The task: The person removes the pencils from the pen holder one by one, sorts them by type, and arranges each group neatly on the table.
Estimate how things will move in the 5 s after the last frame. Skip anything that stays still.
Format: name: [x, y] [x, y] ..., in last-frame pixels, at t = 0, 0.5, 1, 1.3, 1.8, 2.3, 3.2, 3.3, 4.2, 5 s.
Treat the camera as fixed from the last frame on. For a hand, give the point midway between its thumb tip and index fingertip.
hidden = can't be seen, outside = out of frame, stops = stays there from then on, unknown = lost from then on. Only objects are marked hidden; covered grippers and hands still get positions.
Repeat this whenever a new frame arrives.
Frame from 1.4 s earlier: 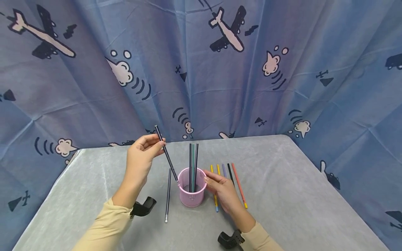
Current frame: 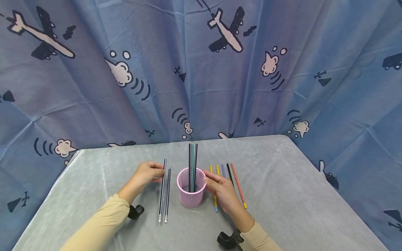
dark blue striped pencil: [190, 168] [190, 168] [190, 168] [190, 168] [190, 168] [190, 168] [190, 168] [190, 168] [186, 161] [175, 154]
left hand: [172, 170] [171, 174] [171, 177] [170, 177] [184, 159] [194, 159] [198, 157] [198, 157] [192, 148] [178, 141]

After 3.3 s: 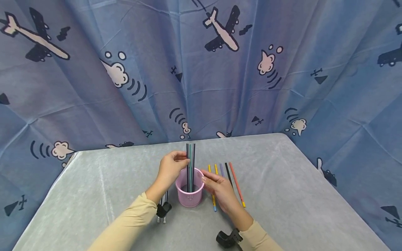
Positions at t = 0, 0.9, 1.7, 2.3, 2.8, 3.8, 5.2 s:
dark blue striped pencil: [188, 168] [183, 161] [172, 154] [162, 155] [156, 170] [155, 191] [156, 195]
left hand: [195, 157] [190, 148] [175, 141] [164, 141] [162, 153] [165, 174] [180, 157]

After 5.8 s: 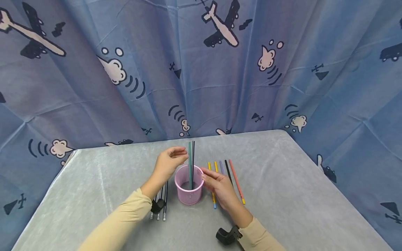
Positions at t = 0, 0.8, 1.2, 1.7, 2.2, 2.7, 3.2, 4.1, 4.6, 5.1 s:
green pencil: [190, 166] [190, 166] [188, 165] [183, 159] [164, 154] [153, 162] [152, 178] [150, 189] [149, 192] [150, 192]
left hand: [194, 152] [197, 151] [195, 149] [187, 140] [164, 134] [158, 141] [161, 154] [162, 169] [161, 173] [162, 174]

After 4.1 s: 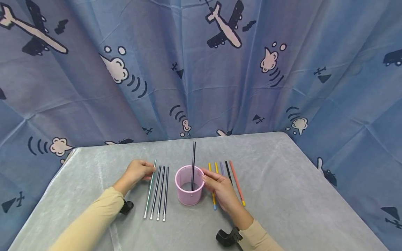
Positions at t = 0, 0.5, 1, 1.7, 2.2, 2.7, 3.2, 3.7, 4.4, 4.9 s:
dark blue striped pencil: [193, 166] [193, 166] [193, 166] [193, 166] [193, 166] [193, 166] [193, 166] [192, 167] [192, 166] [181, 155]
left hand: [163, 169] [162, 173] [162, 174] [162, 171] [176, 157] [192, 158] [201, 157] [202, 158] [200, 156] [188, 144]

